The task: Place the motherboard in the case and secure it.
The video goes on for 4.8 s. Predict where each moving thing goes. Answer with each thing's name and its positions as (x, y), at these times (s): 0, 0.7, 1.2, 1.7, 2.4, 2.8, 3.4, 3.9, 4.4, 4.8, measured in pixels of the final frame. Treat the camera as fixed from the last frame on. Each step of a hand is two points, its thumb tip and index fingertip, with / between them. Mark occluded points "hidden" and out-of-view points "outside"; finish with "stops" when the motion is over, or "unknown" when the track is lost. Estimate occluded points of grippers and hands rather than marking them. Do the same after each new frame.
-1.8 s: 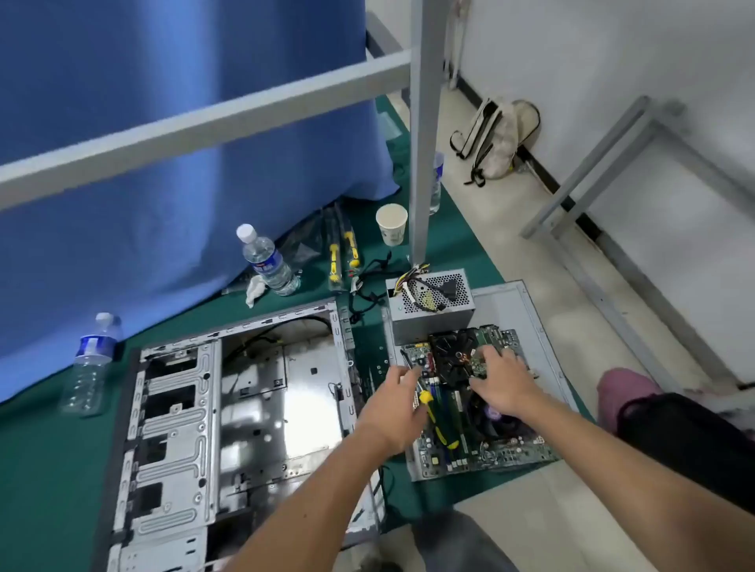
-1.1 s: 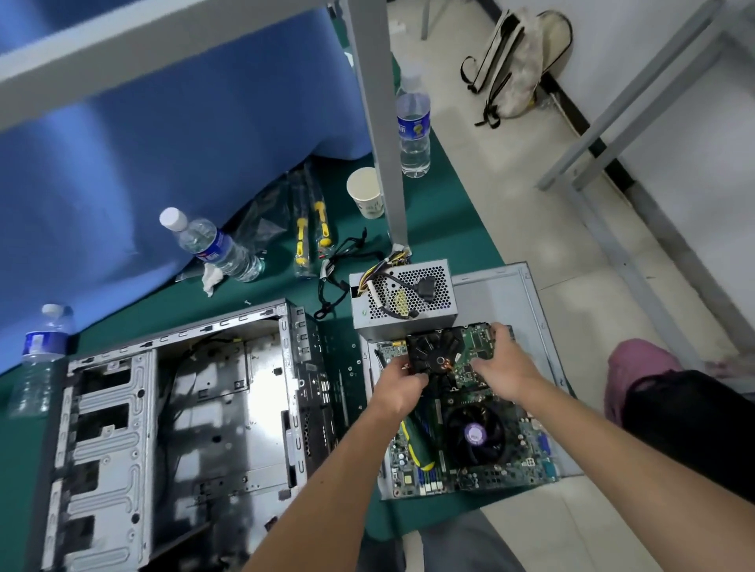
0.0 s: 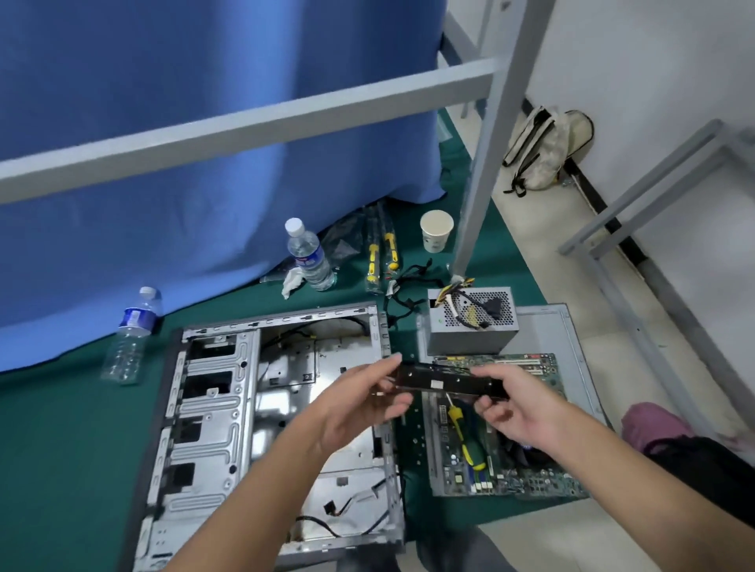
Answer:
black hard drive with green circuit board: (446, 381) (289, 371) (258, 388) (252, 393) (282, 394) (302, 376) (293, 361) (278, 363) (259, 359) (220, 364)
left hand: (406, 364)/(405, 381) (269, 396)/(267, 350) (267, 402)/(266, 381) (238, 387)/(239, 371) (248, 386)/(257, 363) (248, 396)/(253, 365) (194, 372)/(175, 344) (193, 375)/(175, 344) (196, 375)/(174, 344) (195, 381)/(174, 344)
right hand: (469, 377)/(466, 379) (304, 397)/(314, 313) (250, 385)/(247, 330) (261, 423)/(287, 330) (306, 409)/(320, 350) (331, 385)/(344, 324) (322, 372)/(330, 323) (308, 370)/(313, 325) (290, 364)/(294, 321) (264, 359)/(262, 328)

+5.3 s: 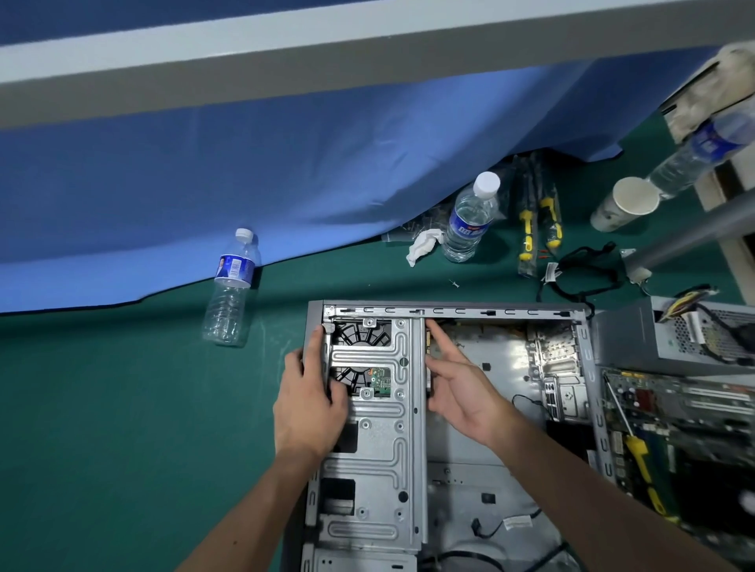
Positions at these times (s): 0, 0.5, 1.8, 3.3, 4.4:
yellow and green screwdriver: (636, 446) (636, 446) (636, 446) (624, 438) (571, 448)
left hand: (333, 378)/(316, 325) (334, 380)/(315, 324) (334, 379)/(316, 324) (449, 477)/(434, 413) (454, 478)/(433, 424)
right hand: (420, 358)/(423, 319) (418, 358)/(422, 318) (419, 360)/(423, 318) (641, 473)/(656, 456) (589, 475)/(581, 477)

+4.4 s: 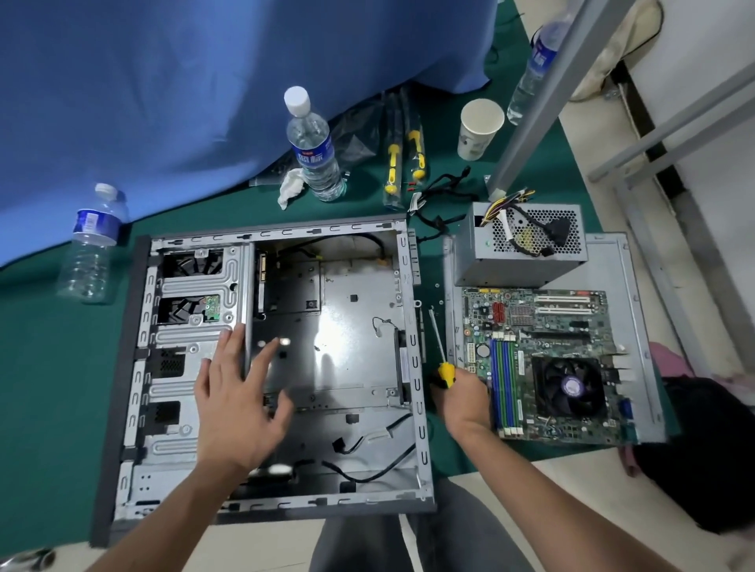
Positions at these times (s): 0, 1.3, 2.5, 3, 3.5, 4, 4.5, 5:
yellow and green screwdriver: (446, 369) (343, 350) (281, 370) (292, 367) (278, 371) (277, 378) (268, 382) (234, 383)
small dark screw: hidden hidden (185, 320) (185, 330) (175, 330) (178, 337) (177, 337) (179, 350)
left hand: (284, 391)/(272, 346) (307, 370)/(306, 335) (193, 334)/(176, 319) (184, 340)/(170, 328) (178, 345)/(161, 336) (177, 346)/(161, 338) (176, 347)/(165, 339) (182, 358)/(174, 352)
right hand: (446, 386)/(438, 388) (325, 359)/(336, 369) (292, 364)/(333, 374) (314, 359)/(338, 362) (311, 363)/(327, 368) (318, 367)/(329, 371) (309, 370)/(320, 374) (302, 392)/(287, 364)

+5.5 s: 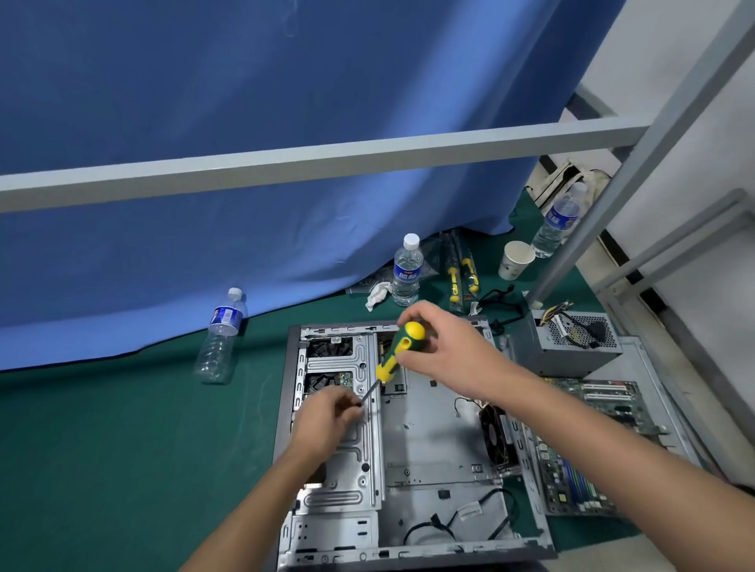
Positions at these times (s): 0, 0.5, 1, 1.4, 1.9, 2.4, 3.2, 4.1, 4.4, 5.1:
yellow and green screwdriver: (387, 370) (370, 353) (362, 355) (353, 360) stops
left hand: (364, 409)/(363, 408) (365, 388)/(363, 392) (360, 389)/(360, 387) (329, 377)/(332, 354) stops
right hand: (397, 356)/(398, 331) (373, 339)/(358, 313) (362, 343)/(336, 321) (332, 331)/(346, 327) (339, 335)/(345, 325) (358, 334)/(346, 323) (355, 335)/(346, 324) (357, 337)/(341, 330) (343, 337)/(339, 319) (336, 327)/(346, 325)

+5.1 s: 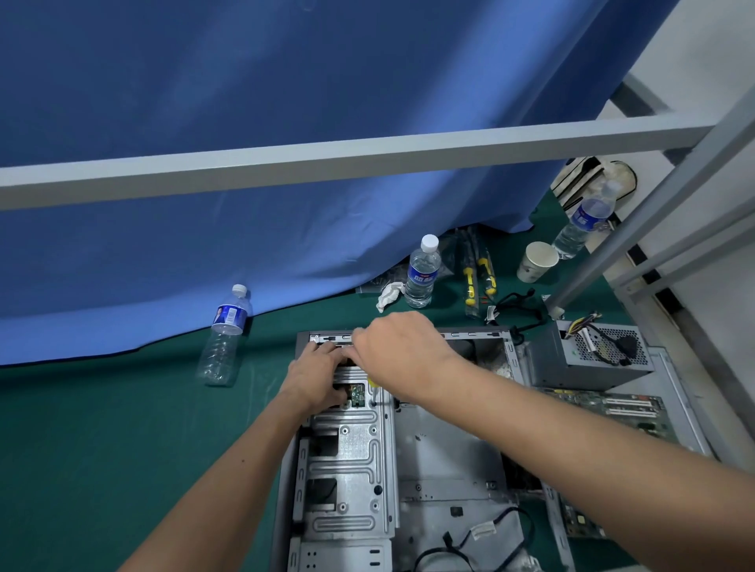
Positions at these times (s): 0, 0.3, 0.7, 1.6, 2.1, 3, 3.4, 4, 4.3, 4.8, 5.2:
yellow and green screwdriver: (373, 380) (371, 379) (374, 379) (375, 383) (375, 383) (375, 382) (373, 378) (387, 369) (400, 370) (429, 374) (420, 384)
left hand: (342, 393)/(346, 362) (340, 393)/(343, 364) (342, 393)/(347, 361) (345, 390)/(341, 358) (342, 389)/(343, 360) (344, 388)/(346, 361) (345, 389)/(347, 364) (362, 394)/(359, 371) (382, 403)/(375, 393) (343, 384)/(338, 387) (336, 391)/(331, 393)
right hand: (353, 348)/(363, 344) (368, 348)/(359, 348) (373, 350)/(362, 350) (367, 352)/(374, 357) (353, 352)/(369, 350) (351, 356)/(382, 353) (380, 363)/(357, 367) (394, 355)/(383, 349) (412, 352)/(403, 347) (446, 421)/(440, 401) (395, 392)/(396, 389)

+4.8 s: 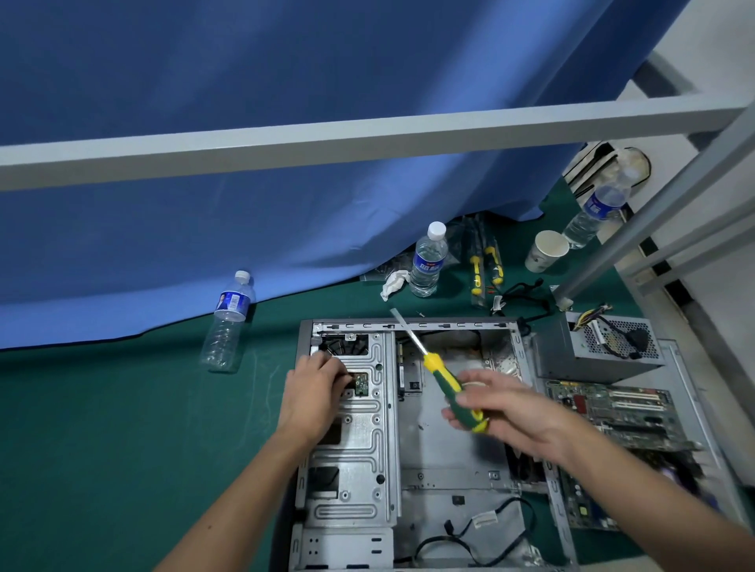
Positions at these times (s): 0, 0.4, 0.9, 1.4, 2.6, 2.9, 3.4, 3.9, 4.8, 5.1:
yellow and green screwdriver: (434, 364) (424, 374) (428, 377) (428, 378) (459, 402) (443, 383) (401, 372) (393, 371) (373, 375) (378, 371)
left hand: (346, 373)/(341, 376) (339, 379)/(334, 381) (341, 379)/(336, 390) (343, 379)/(337, 389) (391, 404)/(377, 395) (380, 400)/(379, 398) (381, 392)/(379, 392) (376, 392)/(376, 395) (332, 377)/(341, 351) (333, 377)/(347, 346)
right hand: (451, 413)/(445, 393) (398, 382)/(399, 378) (398, 385)/(399, 378) (398, 383)/(398, 375) (464, 412)/(454, 393) (461, 382)/(449, 358) (391, 364)/(389, 346) (380, 370)/(377, 346) (358, 344)/(358, 337) (373, 340)/(365, 338)

